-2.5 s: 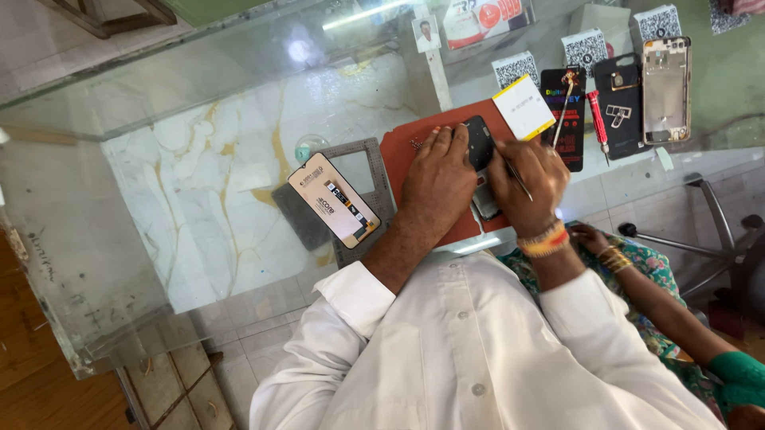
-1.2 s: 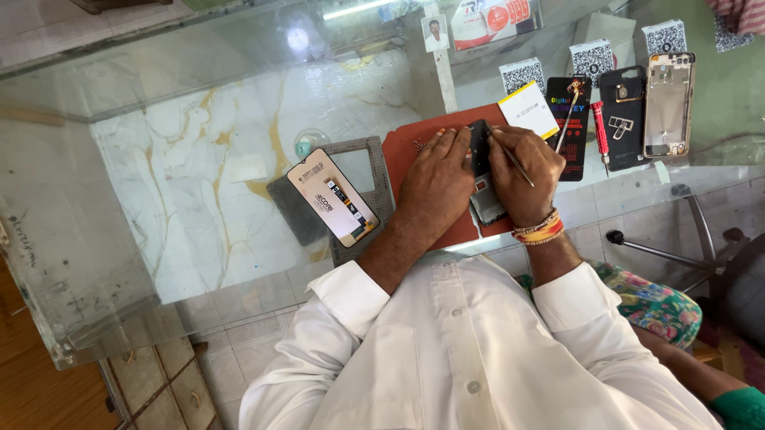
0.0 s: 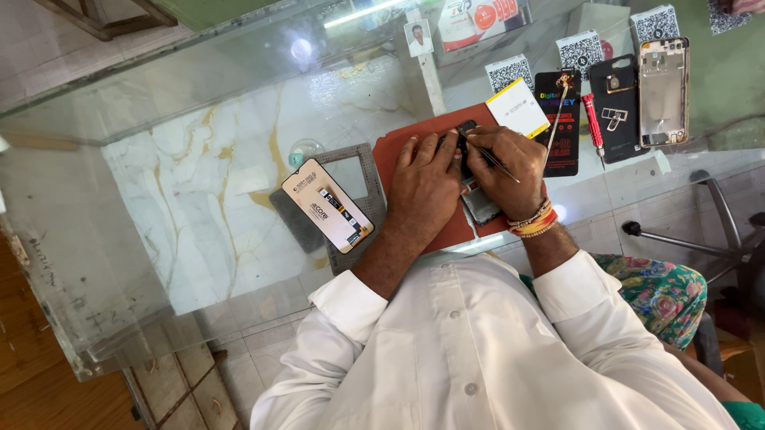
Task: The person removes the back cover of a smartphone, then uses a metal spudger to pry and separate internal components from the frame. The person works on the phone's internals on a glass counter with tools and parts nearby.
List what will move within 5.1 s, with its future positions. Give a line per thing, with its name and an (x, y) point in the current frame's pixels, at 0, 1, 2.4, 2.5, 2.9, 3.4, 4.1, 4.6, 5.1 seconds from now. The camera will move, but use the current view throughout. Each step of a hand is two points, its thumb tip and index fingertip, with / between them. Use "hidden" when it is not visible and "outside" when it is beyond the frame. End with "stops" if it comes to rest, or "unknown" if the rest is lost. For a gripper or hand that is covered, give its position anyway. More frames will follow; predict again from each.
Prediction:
metal prying tweezers: (496, 164) (505, 103) (521, 122) (529, 124) (540, 152) (532, 165) (528, 148) (503, 155) (502, 157)
left hand: (460, 173)/(455, 151) (462, 174)/(453, 152) (457, 167)/(453, 152) (457, 167)/(454, 149) (465, 187)/(461, 148) (444, 186)/(446, 167) (442, 158)/(426, 138) (466, 197)/(456, 156) (466, 190)/(459, 159)
right hand: (470, 143)/(476, 139) (478, 113)/(481, 114) (485, 112)/(488, 115) (492, 117)/(493, 121) (507, 150)/(507, 151) (494, 172)/(495, 169) (499, 151)/(506, 141) (476, 141)/(481, 136) (477, 138)/(483, 133)

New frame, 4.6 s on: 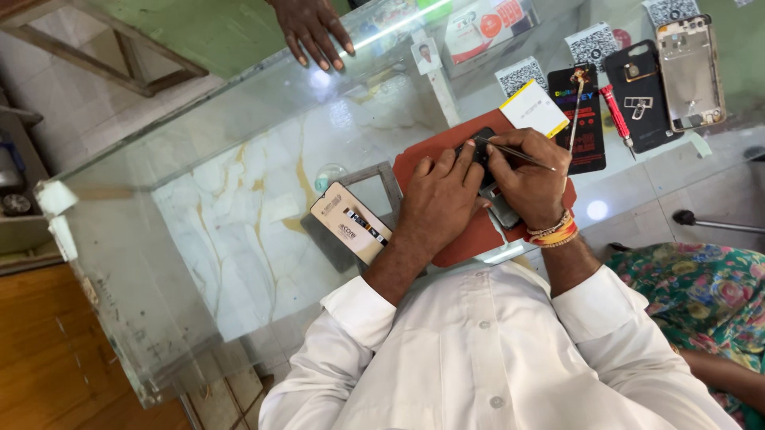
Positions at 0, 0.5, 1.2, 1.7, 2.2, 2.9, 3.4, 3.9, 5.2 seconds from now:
metal prying tweezers: (521, 156) (520, 159) (519, 158) (520, 164) (534, 188) (538, 188) (544, 198) (565, 224) (530, 128)
left hand: (489, 203)/(474, 163) (488, 196)/(478, 166) (490, 199)/(478, 166) (490, 209)/(481, 157) stops
right hand: (492, 146)/(497, 140) (493, 144)/(498, 138) (492, 144)/(495, 138) (500, 141)/(504, 139) (514, 166)/(521, 164) (514, 162)/(520, 161) (524, 175)/(529, 175) (539, 195)/(543, 193) (497, 133)/(501, 132)

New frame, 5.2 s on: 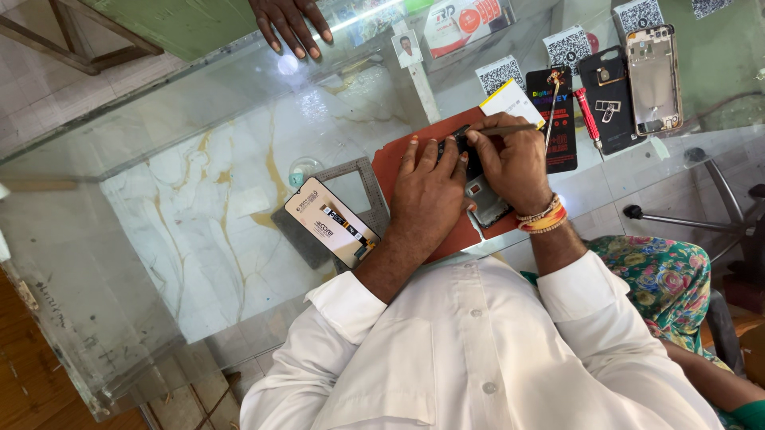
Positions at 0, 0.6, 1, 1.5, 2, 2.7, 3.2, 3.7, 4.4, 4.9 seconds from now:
metal prying tweezers: (503, 129) (507, 96) (499, 102) (510, 104) (534, 140) (548, 135) (536, 164) (516, 150) (526, 162) (572, 234)
right hand: (472, 133)/(476, 131) (474, 110)/(481, 110) (470, 115)/(477, 115) (477, 110)/(486, 112) (501, 139)/(506, 142) (522, 135)/(526, 140) (511, 158)/(516, 150) (488, 144)/(494, 136) (494, 153)/(500, 149) (546, 214)/(552, 216)

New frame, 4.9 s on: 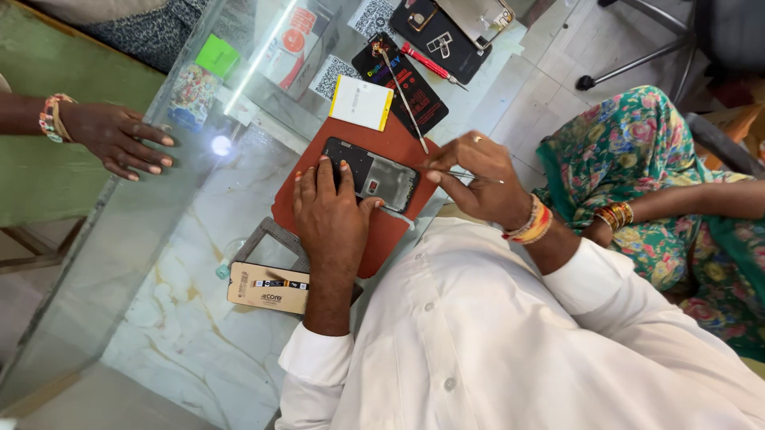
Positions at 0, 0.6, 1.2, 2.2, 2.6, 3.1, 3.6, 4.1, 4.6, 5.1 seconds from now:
black phone chassis: (369, 173) (371, 170) (372, 168) (369, 205) (373, 194) (371, 194) (369, 190) (368, 190) (369, 189) (367, 195)
metal prying tweezers: (464, 176) (360, 111) (392, 173) (375, 199) (390, 147) (387, 217) (379, 222) (379, 221) (384, 216) (390, 201)
left hand: (381, 201)/(341, 163) (386, 197)/(345, 157) (385, 199)/(345, 159) (317, 224)/(284, 189) (376, 238)/(328, 203) (369, 250)/(347, 234) (368, 248)/(363, 236) (368, 246)/(361, 237) stops
right hand: (432, 171)/(437, 170) (360, 140)/(377, 128) (389, 210)/(400, 156) (398, 217)/(358, 180) (389, 156)/(373, 151) (360, 217)/(357, 212) (354, 227)/(349, 222) (352, 228)/(349, 223) (354, 214)/(355, 210) (364, 199)/(364, 198)

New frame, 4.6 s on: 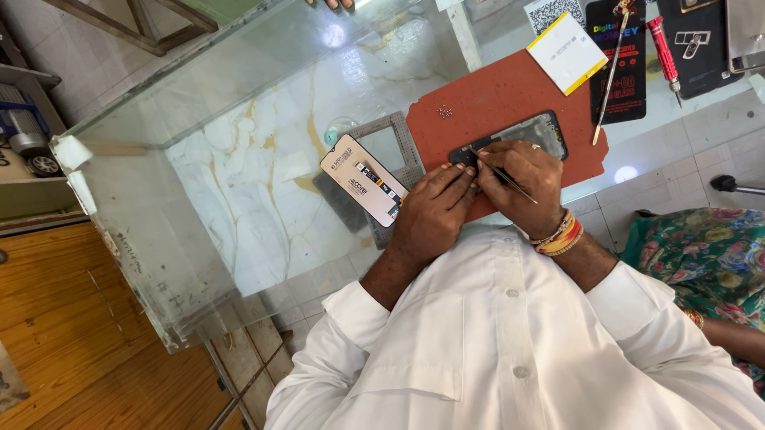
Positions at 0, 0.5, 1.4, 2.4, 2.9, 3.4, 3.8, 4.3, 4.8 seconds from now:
metal prying tweezers: (509, 180) (524, 170) (500, 119) (499, 138) (544, 116) (632, 122) (653, 155) (538, 172) (529, 173)
left hand: (471, 199)/(473, 183) (474, 194)/(472, 183) (473, 195)/(471, 183) (475, 194)/(473, 181) (476, 194)/(475, 177) (485, 195)/(483, 174) (476, 178)/(459, 187) (496, 186)/(483, 144) (493, 188)/(481, 146)
right hand: (480, 161)/(486, 158) (499, 154)/(503, 152) (473, 132)/(480, 136) (467, 142)/(472, 145) (503, 123)/(506, 130) (577, 118)/(584, 129) (605, 140)/(610, 134) (510, 153)/(518, 148) (503, 154)/(513, 152)

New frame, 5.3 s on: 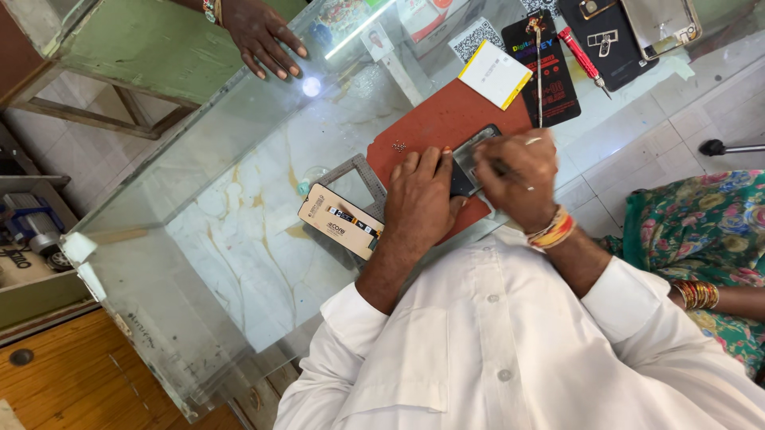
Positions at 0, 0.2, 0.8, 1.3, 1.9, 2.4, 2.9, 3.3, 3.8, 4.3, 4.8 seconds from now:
metal prying tweezers: (510, 174) (501, 181) (503, 178) (513, 164) (517, 164) (540, 91) (533, 94) (534, 92) (548, 103) (528, 143) (554, 152)
left hand: (465, 202)/(446, 150) (464, 202)/(451, 147) (465, 202)/(453, 143) (463, 199)/(452, 146) (465, 199)/(451, 144) (467, 200)/(454, 144) (466, 198)/(453, 143) (465, 196)/(453, 144) (467, 198)/(452, 144) (467, 173)/(465, 173) (469, 140)/(452, 139)
right hand: (481, 151)/(489, 156) (476, 159)/(483, 159) (482, 153)/(488, 155) (494, 140)/(508, 146) (486, 153)/(489, 149) (501, 104)/(509, 108) (497, 105)/(506, 110) (499, 102)/(509, 109) (509, 109)/(514, 112) (490, 157)/(490, 157) (519, 144)/(523, 129)

